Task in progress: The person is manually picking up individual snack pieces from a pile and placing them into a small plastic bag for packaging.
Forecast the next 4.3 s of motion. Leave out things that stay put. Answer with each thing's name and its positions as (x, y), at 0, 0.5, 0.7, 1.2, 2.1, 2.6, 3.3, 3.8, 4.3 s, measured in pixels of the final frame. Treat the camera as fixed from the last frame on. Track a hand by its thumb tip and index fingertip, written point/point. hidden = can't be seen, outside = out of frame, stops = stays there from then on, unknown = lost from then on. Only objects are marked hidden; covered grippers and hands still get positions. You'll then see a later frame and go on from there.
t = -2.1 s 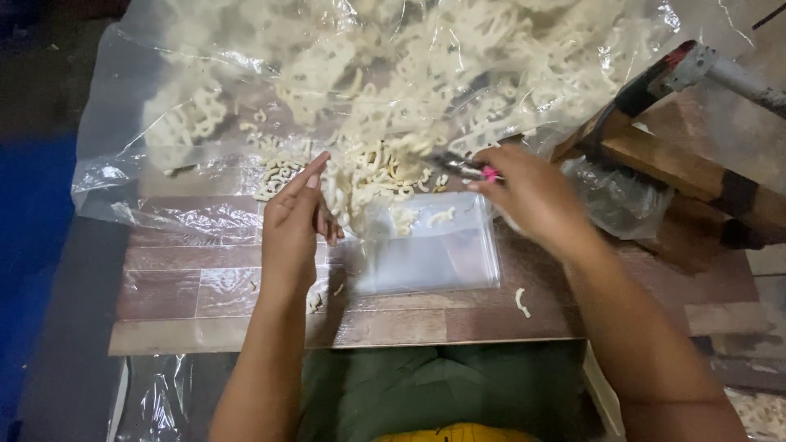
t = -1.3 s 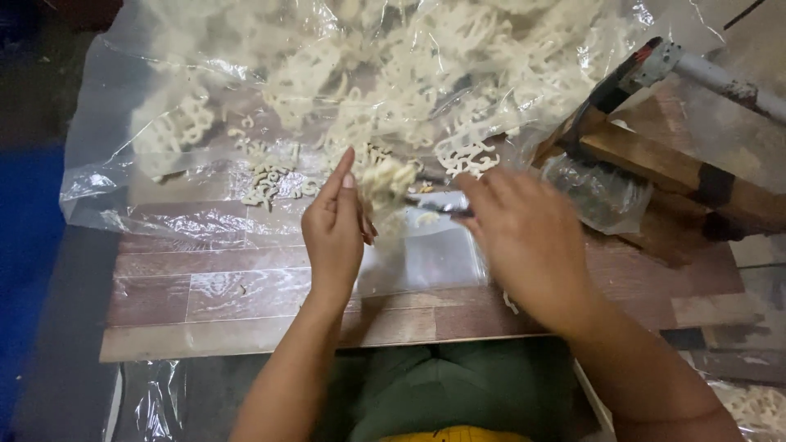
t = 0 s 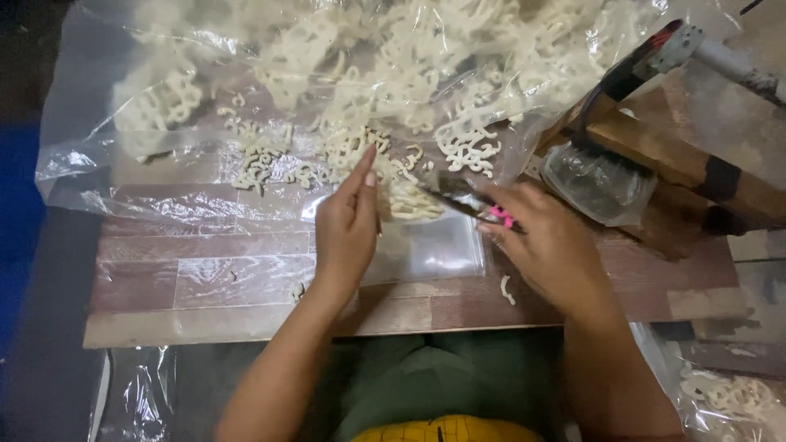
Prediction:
metal tongs with pink band: (473, 205) (436, 221) (483, 188) (512, 216) (484, 199) (441, 191) (413, 200) (397, 154) hidden
small clear snack bag: (395, 223) (393, 235) (373, 223) (379, 230) (416, 195) (411, 224) (381, 271) (360, 276) (359, 277)
left hand: (369, 183)/(374, 152) (375, 186)/(384, 156) (338, 182)/(344, 147) (356, 209)/(364, 175) (382, 226)/(367, 178) (414, 255)/(402, 184) (389, 246)/(390, 218) (358, 250)/(365, 199) (358, 250)/(366, 205)
right hand: (485, 231)/(481, 195) (451, 247)/(443, 214) (498, 226)/(492, 209) (479, 268)/(487, 234) (436, 213)/(453, 183) (417, 209)/(420, 166) (398, 239)/(399, 197) (389, 192)/(403, 149) (418, 29)/(430, 10)

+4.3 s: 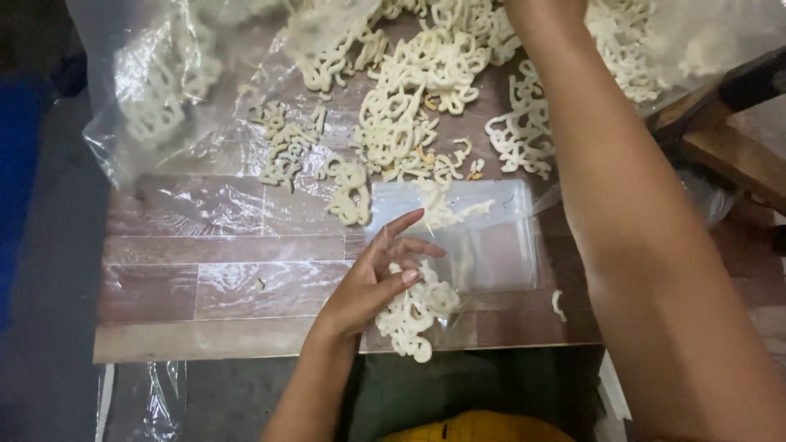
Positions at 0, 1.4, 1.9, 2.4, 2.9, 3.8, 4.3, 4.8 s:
metal tongs with pink band: hidden (506, 141) (576, 127) (576, 176) (500, 195) (491, 190) (508, 145) (492, 154)
small clear snack bag: (418, 301) (421, 295) (417, 244) (418, 240) (407, 256) (413, 247) (413, 235) (415, 239)
left hand: (420, 271)/(422, 215) (411, 262)/(412, 208) (425, 214)/(422, 148) (432, 233)/(428, 188) (429, 215)/(410, 224) (418, 186)/(389, 205) (397, 176)/(379, 189) (398, 194)/(394, 176)
right hand: (494, 6)/outside (521, 163)/(527, 137) (590, 154)/(578, 143) (610, 197)/(578, 160) (513, 214)/(502, 182) (497, 210)/(492, 181) (520, 166)/(511, 146) (514, 178)/(502, 139)

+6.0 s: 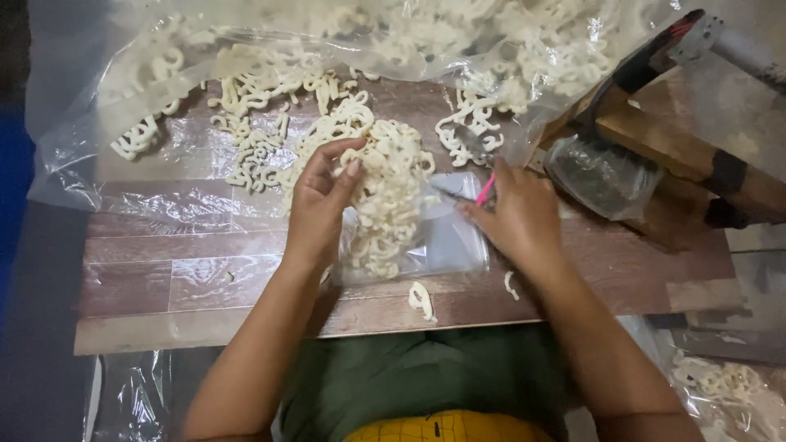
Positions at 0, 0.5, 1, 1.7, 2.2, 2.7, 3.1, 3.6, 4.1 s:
small clear snack bag: (381, 221) (455, 237) (564, 209) (665, 213) (718, 176) (723, 170) (747, 197) (663, 248) (562, 235)
left hand: (356, 165)/(357, 141) (462, 175)/(442, 190) (551, 161)/(564, 147) (646, 185)/(671, 157) (727, 86)/(722, 93) (733, 80)/(724, 83) (740, 138)/(717, 141) (656, 213)/(647, 209) (539, 179)/(533, 156)
right hand: (459, 216)/(493, 168) (463, 190)/(469, 183) (627, 183)/(619, 183) (747, 218)/(741, 215) outside outside outside (693, 227)/(692, 216) (574, 258)/(596, 223)

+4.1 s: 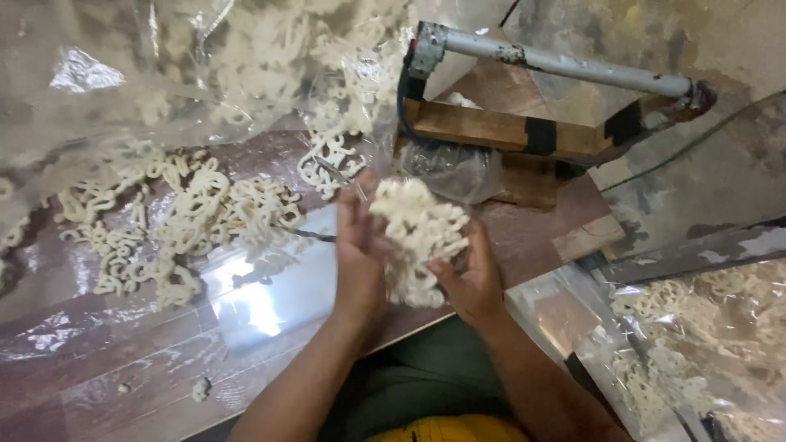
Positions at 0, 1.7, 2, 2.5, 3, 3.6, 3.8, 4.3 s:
small clear snack bag: hidden (316, 269) (316, 269) (316, 269) (323, 272) (295, 262) (288, 244) (305, 253)
left hand: (368, 200)/(371, 175) (273, 310)/(276, 304) (225, 371)/(213, 347) (198, 339)/(199, 335) (273, 282)/(277, 275) (192, 250)/(218, 282) (199, 249)/(212, 260) (275, 282)/(276, 248)
right hand: (433, 257)/(451, 215) (408, 303)/(397, 290) (312, 293)/(301, 282) (318, 300)/(312, 293) (312, 257)/(310, 260) (271, 195)/(270, 201) (273, 191)/(273, 189) (272, 249)/(261, 210)

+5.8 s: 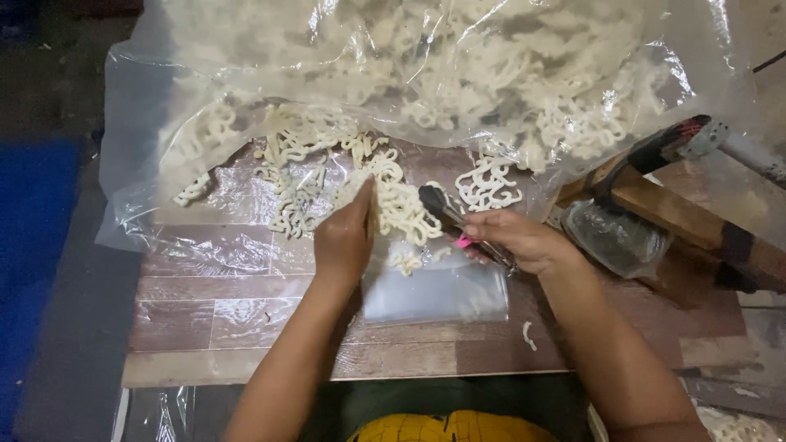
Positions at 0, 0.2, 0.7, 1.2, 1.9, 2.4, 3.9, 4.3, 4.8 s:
metal tongs with pink band: (461, 227) (436, 225) (436, 208) (419, 217) (423, 171) (468, 185) (447, 212) (453, 213) (477, 204)
small clear snack bag: (362, 206) (359, 203) (347, 198) (303, 196) (323, 204) (330, 215) (356, 202) (358, 195) (364, 195)
large lacy white cracker: hidden hidden hidden (371, 163) (388, 140) (422, 123) (405, 185) (407, 186) (407, 192)
left hand: (369, 205)/(371, 180) (365, 202)/(371, 180) (375, 197)/(379, 177) (275, 169)/(278, 147) (318, 186)/(318, 164) (344, 173)/(344, 155) (388, 191)/(379, 157) (392, 185)/(388, 154) (375, 182)/(369, 153)
right hand: (469, 230)/(457, 233) (441, 229)/(432, 226) (445, 230)/(445, 204) (414, 242)/(421, 202) (429, 195)/(436, 163) (469, 201)/(468, 182) (448, 236)/(455, 212) (456, 236)/(455, 207) (477, 232)/(479, 201)

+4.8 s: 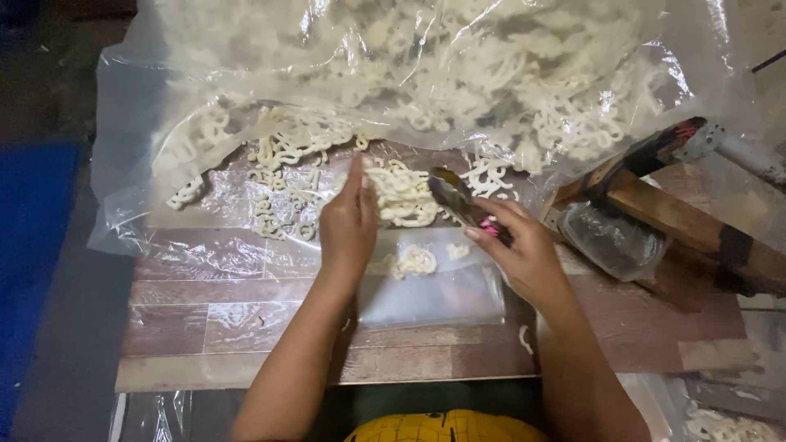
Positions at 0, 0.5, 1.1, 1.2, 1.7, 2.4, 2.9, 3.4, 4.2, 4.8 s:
metal tongs with pink band: (469, 209) (445, 227) (451, 223) (462, 222) (468, 224) (485, 227) (500, 226) stops
small clear snack bag: (356, 199) (354, 201) (352, 193) (360, 192) (375, 198) (393, 215) (501, 285) (546, 297) (648, 302) (723, 259)
large lacy white cracker: (399, 196) (354, 196) (349, 188) (354, 186) hidden hidden hidden hidden hidden hidden
left hand: (366, 186)/(361, 157) (410, 213)/(417, 177) (396, 206)/(403, 169) (388, 199)/(395, 160) (351, 174)/(359, 143) (367, 170)/(386, 148) (519, 314)/(493, 203) (544, 335)/(550, 243) (647, 255)/(662, 247) (723, 196)/(720, 197)
right hand: (469, 237)/(472, 205) (455, 242)/(447, 221) (466, 241)/(460, 218) (469, 240)/(463, 217) (472, 246)/(475, 214) (466, 251)/(498, 206) (549, 268)/(554, 273) (723, 293)/(687, 290) (723, 295)/(716, 279) outside

